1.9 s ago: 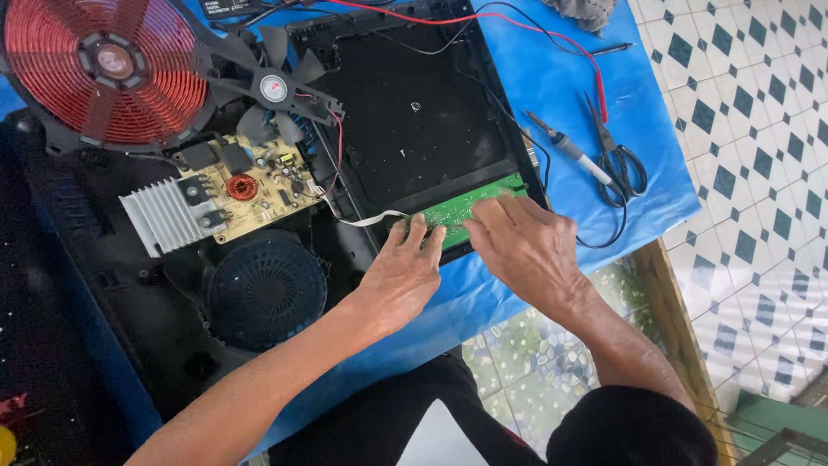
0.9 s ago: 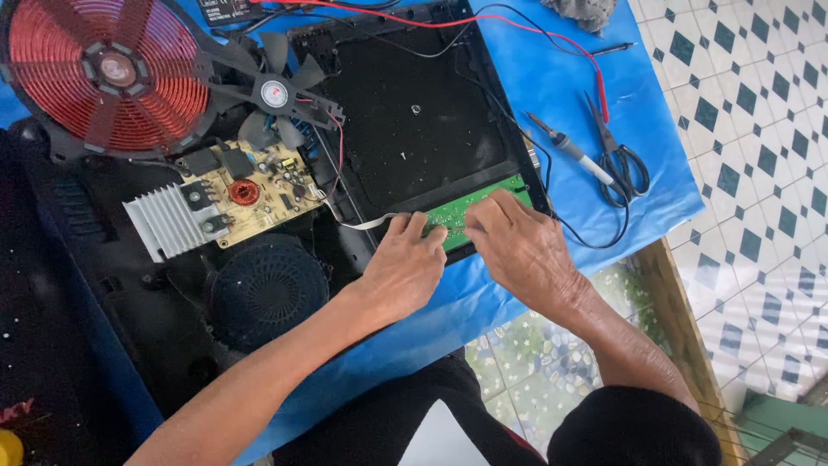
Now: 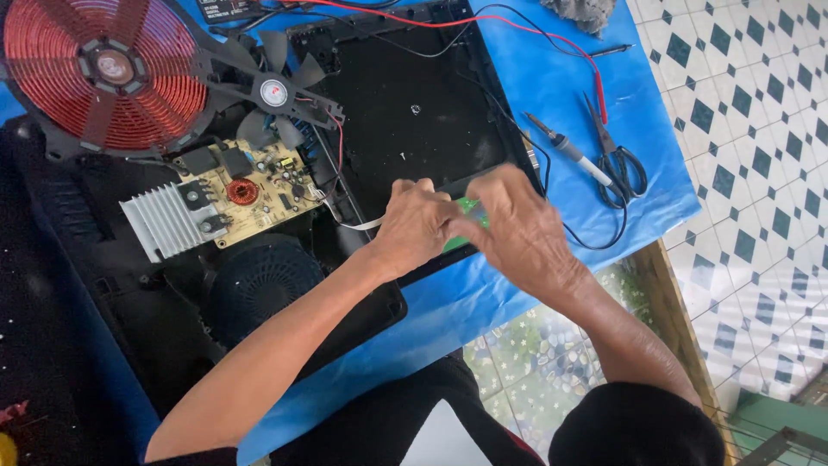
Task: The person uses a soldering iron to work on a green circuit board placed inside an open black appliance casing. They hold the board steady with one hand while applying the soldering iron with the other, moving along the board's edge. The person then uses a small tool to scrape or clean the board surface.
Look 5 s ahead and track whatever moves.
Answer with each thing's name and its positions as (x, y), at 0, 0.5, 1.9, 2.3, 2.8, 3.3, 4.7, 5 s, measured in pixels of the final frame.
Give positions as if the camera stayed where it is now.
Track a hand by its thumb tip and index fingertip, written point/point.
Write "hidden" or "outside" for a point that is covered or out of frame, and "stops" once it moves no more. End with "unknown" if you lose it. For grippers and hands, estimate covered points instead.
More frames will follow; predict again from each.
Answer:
small screwdriver with brass cap: (476, 214) (480, 212) (500, 215) (489, 223) (477, 225) hidden (483, 211) (495, 208)
left hand: (452, 227)/(442, 236) (464, 230)/(446, 232) (437, 225)/(445, 230) (438, 227)/(446, 234) (438, 227)/(447, 236) (436, 222)/(445, 232) (475, 229)/(458, 227) (489, 245)/(468, 224)
right hand: (449, 216)/(470, 195) (472, 214)/(475, 196) (483, 212)/(506, 203) (478, 221)/(486, 212) (476, 224)/(487, 215) (473, 222)/(471, 203) (477, 216)/(467, 182) (468, 213)/(496, 198)

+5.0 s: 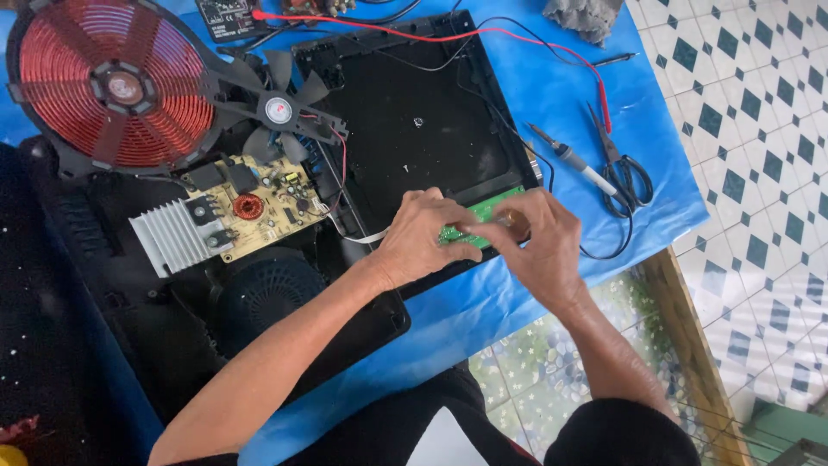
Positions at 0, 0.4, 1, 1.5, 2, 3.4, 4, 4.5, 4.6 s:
small screwdriver with brass cap: (494, 221) (490, 223) (484, 226) (491, 223) (493, 225) (432, 160) (445, 170) (448, 219) (436, 226)
left hand: (489, 258)/(467, 237) (476, 239)/(456, 243) (487, 240)/(468, 235) (479, 237)/(469, 239) (478, 240)/(470, 239) (403, 260)/(398, 230) (407, 317)/(421, 281) (420, 357)/(422, 309) (406, 353)/(424, 315)
right hand: (467, 226)/(494, 212) (473, 230)/(475, 213) (466, 228)/(486, 218) (466, 224)/(488, 216) (474, 223)/(479, 216) (410, 167)/(419, 162) (425, 176)/(431, 171) (427, 226)/(424, 234) (417, 233)/(413, 240)

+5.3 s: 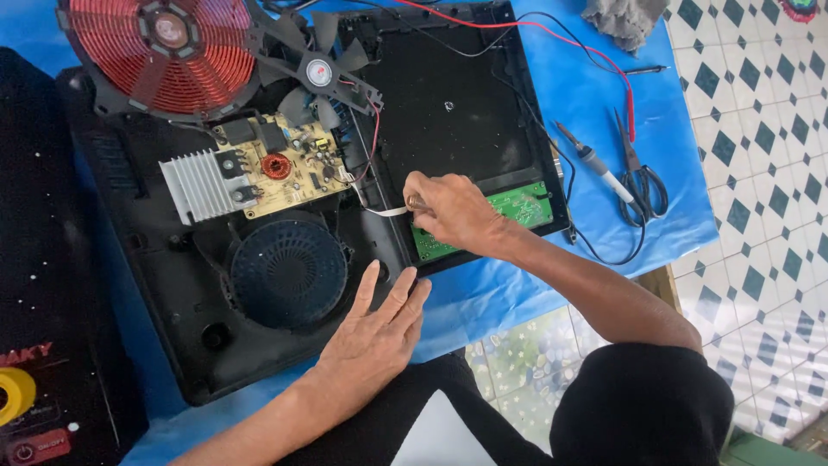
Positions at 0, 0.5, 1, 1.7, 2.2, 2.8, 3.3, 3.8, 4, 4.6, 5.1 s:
small screwdriver with brass cap: (422, 206) (425, 206) (402, 213) (408, 206) (419, 205) (437, 196) (439, 212) (420, 218) (421, 222) (421, 233) (427, 231)
left hand: (410, 325)/(418, 308) (408, 321)/(414, 309) (411, 319)/(412, 310) (412, 317)/(410, 314) (408, 327)/(416, 302) (407, 199)/(401, 207) (401, 201)/(394, 199) (395, 185)/(386, 191) (401, 187)/(390, 193) (406, 187)/(392, 196) (407, 193)/(385, 207)
right hand: (422, 216)/(415, 201) (419, 213)/(420, 207) (409, 211)/(410, 208) (417, 215)/(412, 200) (420, 219)/(419, 202) (426, 205)/(427, 193) (409, 216)/(421, 210) (407, 223)/(416, 215) (408, 220)/(416, 216) (413, 230)/(411, 216) (403, 218)/(404, 215)

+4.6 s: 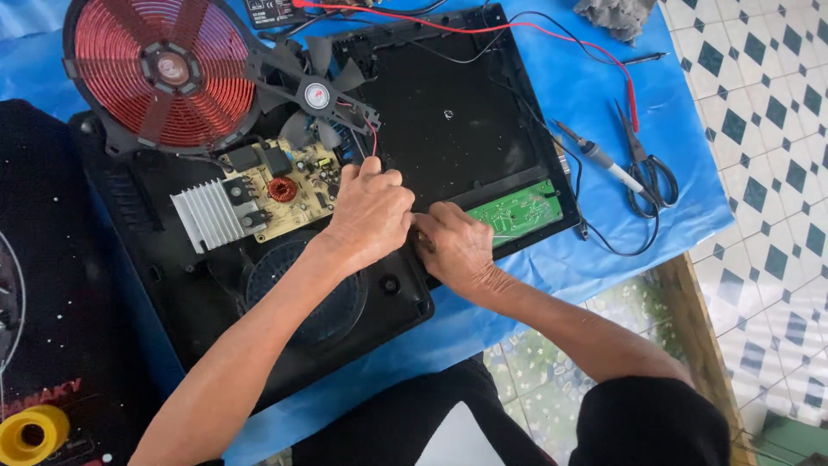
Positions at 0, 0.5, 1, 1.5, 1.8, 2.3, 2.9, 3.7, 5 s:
small screwdriver with brass cap: (430, 242) (436, 242) (453, 218) (444, 217) (442, 220) (431, 221) (435, 220) (430, 219) (468, 212)
left hand: (411, 199)/(398, 209) (413, 205)/(393, 221) (418, 223)/(402, 216) (408, 199)/(396, 210) (411, 189)/(397, 207) (407, 209)/(393, 225) (413, 218)/(398, 223) (409, 201)/(402, 219) (410, 231)/(414, 234)
right hand: (422, 240)/(418, 227) (411, 230)/(412, 227) (431, 230)/(430, 232) (421, 229)/(425, 227) (420, 223)/(429, 224) (426, 225)/(435, 224) (421, 225)/(433, 221) (417, 229)/(433, 225) (450, 217)/(444, 211)

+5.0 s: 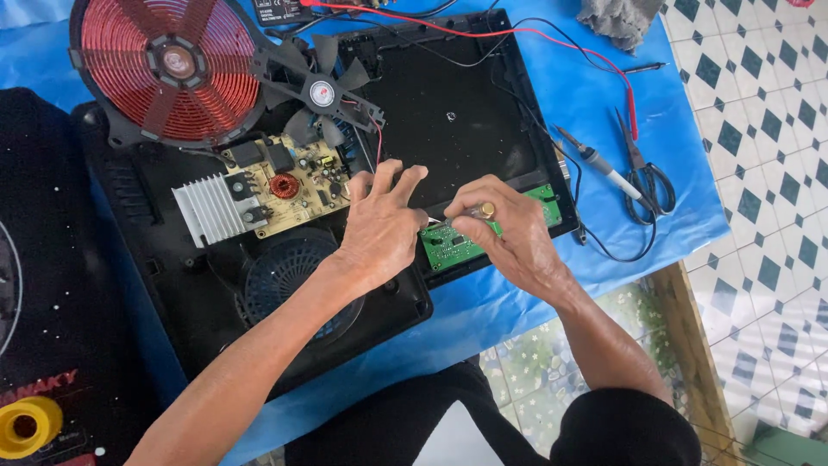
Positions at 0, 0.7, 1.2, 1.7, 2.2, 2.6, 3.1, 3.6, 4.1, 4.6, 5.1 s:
small screwdriver with brass cap: (474, 212) (467, 216) (465, 218) (462, 228) (453, 226) (442, 230) hidden hidden hidden hidden hidden
right hand: (456, 217)/(450, 211) (449, 218)/(439, 214) (446, 224)/(444, 216) (438, 231)/(448, 212) (438, 228)/(453, 203) (443, 226)/(440, 214) (445, 228)/(441, 222) (443, 233)/(444, 229) (434, 232)/(439, 217) (423, 231)/(425, 221) (435, 234)/(434, 239)

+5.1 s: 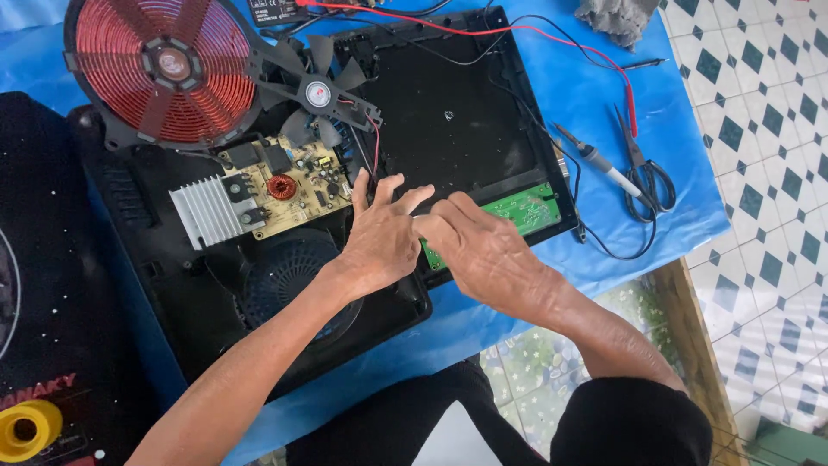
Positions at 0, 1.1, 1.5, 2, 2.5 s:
left hand: (416, 238)/(414, 235) (445, 225)/(424, 226) (452, 230)/(446, 227) (460, 237)/(440, 225) (446, 226)/(430, 232)
right hand: (433, 234)/(432, 240) (443, 223)/(441, 212) (433, 234)/(456, 217) (430, 232)/(445, 222) (425, 223)/(438, 211)

